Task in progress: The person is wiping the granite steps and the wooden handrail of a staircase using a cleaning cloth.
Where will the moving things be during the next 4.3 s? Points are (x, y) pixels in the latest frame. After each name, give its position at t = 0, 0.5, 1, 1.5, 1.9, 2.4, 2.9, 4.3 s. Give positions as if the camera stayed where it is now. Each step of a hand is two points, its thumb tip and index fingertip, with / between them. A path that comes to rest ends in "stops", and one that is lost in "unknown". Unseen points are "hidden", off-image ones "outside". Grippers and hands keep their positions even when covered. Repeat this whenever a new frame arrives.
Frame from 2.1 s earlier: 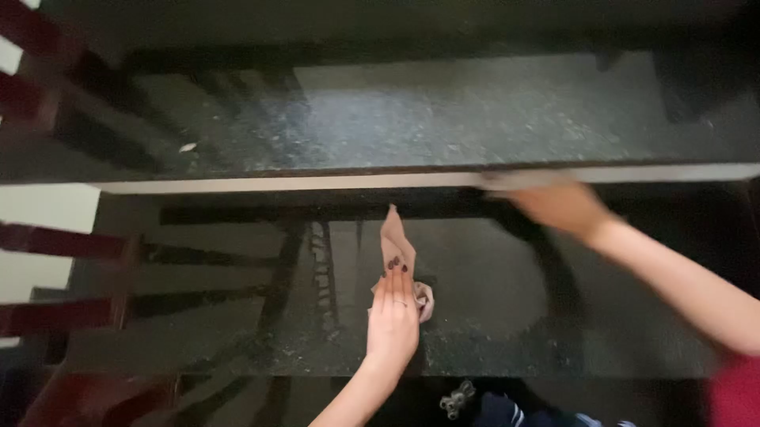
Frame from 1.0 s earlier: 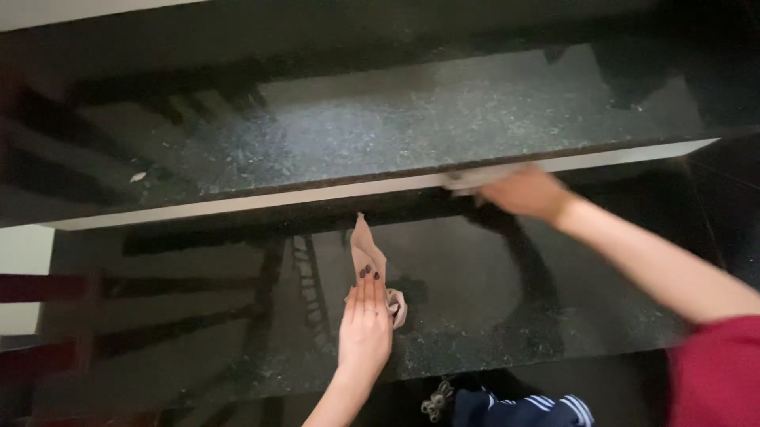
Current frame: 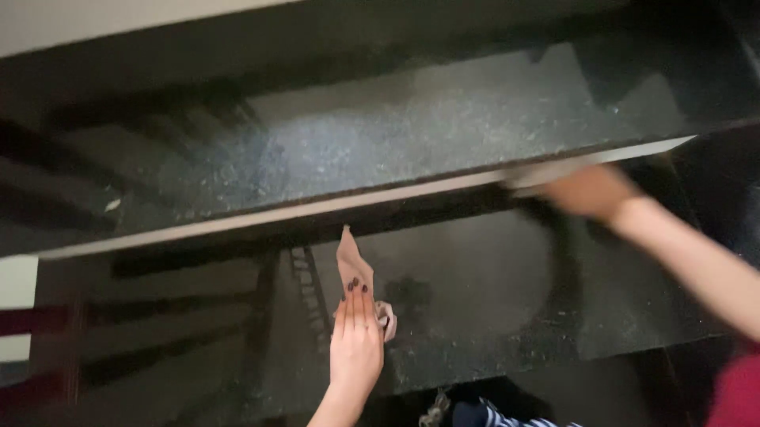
pink cleaning cloth: (360, 282) (358, 280) (360, 276) (356, 279) (356, 280) (357, 275) (360, 274) (342, 265)
grey cleaning cloth: (543, 176) (614, 167) (657, 184) (667, 212) (662, 178) (679, 199) (677, 286) (425, 215)
left hand: (377, 324)/(362, 291) (378, 324)/(363, 288) (376, 321)/(365, 285) (374, 325)/(362, 289) (373, 330)/(363, 291) (373, 321)/(362, 285) (373, 321)/(364, 288) (359, 303)/(343, 270)
right hand: (548, 181)/(524, 166) (634, 204)/(600, 176) (646, 212)/(648, 190) (645, 234)/(654, 208) (648, 207)/(656, 182) (656, 235)/(663, 212) (649, 304)/(652, 301) (428, 247)/(416, 226)

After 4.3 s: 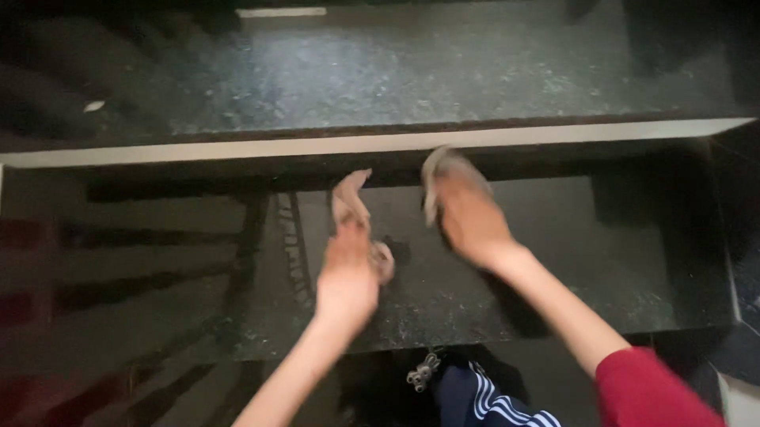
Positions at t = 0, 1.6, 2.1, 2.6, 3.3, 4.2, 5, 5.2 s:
pink cleaning cloth: (356, 223) (177, 284) (114, 335) outside hidden hidden hidden hidden
grey cleaning cloth: (451, 180) (198, 272) (119, 317) outside hidden hidden hidden hidden
left hand: (370, 265)/(357, 228) (232, 307)/(195, 293) (172, 340)/(130, 334) outside unknown
right hand: (450, 215)/(439, 191) (214, 289)/(178, 278) (136, 332)/(102, 327) outside unknown

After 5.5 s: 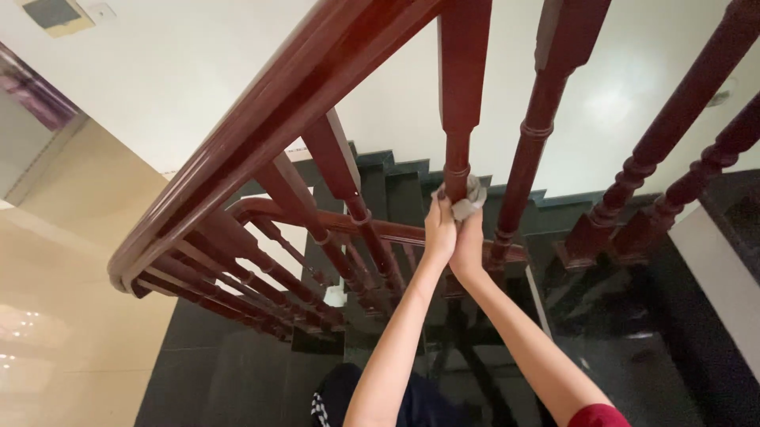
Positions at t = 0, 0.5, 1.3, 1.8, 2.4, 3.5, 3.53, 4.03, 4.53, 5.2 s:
pink cleaning cloth: (441, 198) (437, 223) (439, 217) (442, 246) (519, 71) (495, 179) (495, 184) (494, 208) (483, 228) (480, 262)
grey cleaning cloth: (470, 197) (467, 222) (464, 251) (490, 265) (579, 64) (529, 189) (529, 194) (521, 207) (509, 242) (504, 278)
left hand: (447, 189)/(451, 175) (440, 216)/(444, 206) (437, 230)/(441, 216) (450, 258)/(446, 246) (541, 95)/(520, 54) (516, 188)/(507, 165) (514, 198)/(502, 174) (501, 214)/(500, 195) (490, 237)/(487, 223) (481, 261)/(478, 252)
right hand: (452, 200)/(465, 176) (467, 223)/(466, 204) (453, 268)/(459, 248) (495, 279)/(497, 266) (569, 75)/(574, 51) (526, 191)/(522, 186) (523, 205)/(520, 201) (515, 213)/(510, 196) (505, 249)/(501, 250) (505, 277)/(500, 274)

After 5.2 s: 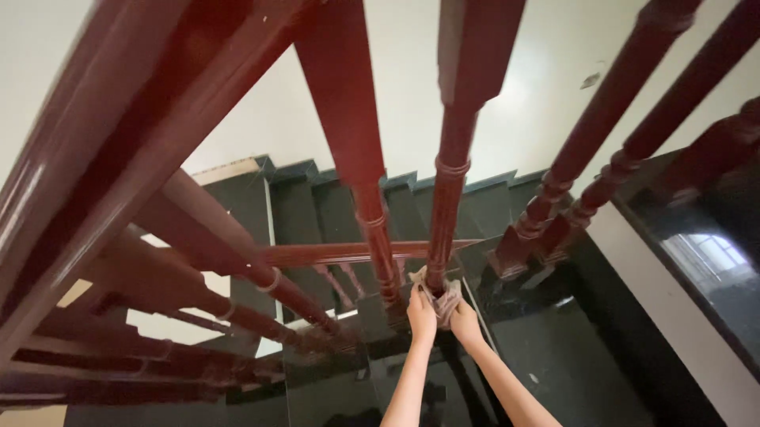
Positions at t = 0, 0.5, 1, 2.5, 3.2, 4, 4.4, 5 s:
pink cleaning cloth: (424, 288) hidden hidden (499, 219) (521, 286) (570, 387) (583, 393) outside
grey cleaning cloth: (450, 300) hidden hidden (544, 234) (554, 285) (616, 371) (636, 374) outside
right hand: (451, 299)/(445, 296) outside outside (537, 235)/(535, 234) (546, 317)/(553, 297) (584, 380)/(602, 350) (605, 387)/(615, 362) outside

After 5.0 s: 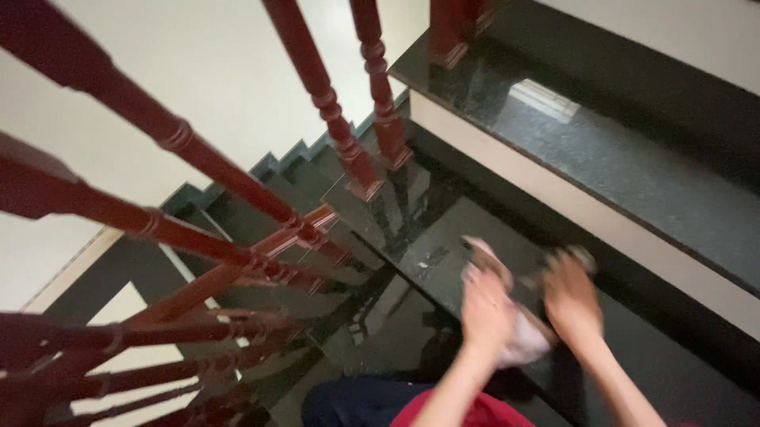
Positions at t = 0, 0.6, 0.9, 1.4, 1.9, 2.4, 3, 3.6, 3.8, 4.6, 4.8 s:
pink cleaning cloth: (506, 306) (490, 290) (587, 368) (509, 314) (503, 315) (501, 303) (522, 331) (564, 336) (574, 340) outside outside
grey cleaning cloth: (563, 266) (530, 223) (686, 354) (574, 265) (668, 349) outside (668, 413) outside (731, 373) outside outside
left hand: (513, 305)/(493, 273) (492, 277)/(469, 251) (584, 362)/(575, 323) (509, 299)/(495, 270) (502, 296)/(488, 267) (503, 281)/(495, 264) (528, 342)/(517, 290) (565, 340)/(557, 312) (571, 348)/(558, 315) outside outside/(736, 410)
right hand: (546, 284)/(548, 263) (524, 243)/(525, 221) (659, 355)/(678, 338) (569, 285)/(574, 261) (635, 352)/(661, 337) outside (651, 419)/(667, 399) outside (702, 374)/(721, 364) outside outside

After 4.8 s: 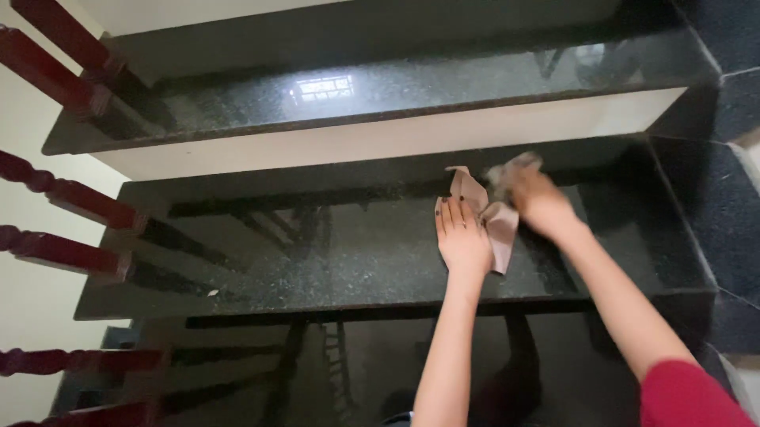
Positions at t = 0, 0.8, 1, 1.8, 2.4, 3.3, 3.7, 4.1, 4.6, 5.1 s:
pink cleaning cloth: (483, 217) (561, 270) (517, 266) (424, 292) (161, 270) (533, 288) (454, 360) (440, 402) (429, 400) (406, 417)
grey cleaning cloth: (513, 176) (622, 295) (564, 270) (440, 261) (184, 277) (609, 277) (482, 328) (433, 353) (425, 333) (385, 363)
left hand: (483, 227)/(466, 201) (545, 293)/(548, 268) (511, 290)/(504, 259) (417, 298)/(422, 264) (157, 299)/(149, 280) (517, 303)/(518, 285) (439, 377)/(436, 353) (441, 418)/(421, 389) (420, 424)/(407, 393) outside/(386, 407)
right hand: (520, 202)/(514, 185) (599, 321)/(608, 298) (574, 299)/(565, 276) (454, 304)/(431, 278) (173, 307)/(168, 283) (599, 298)/(596, 284) (470, 360)/(467, 332) (438, 376)/(422, 350) (441, 357)/(415, 340) (398, 382)/(379, 369)

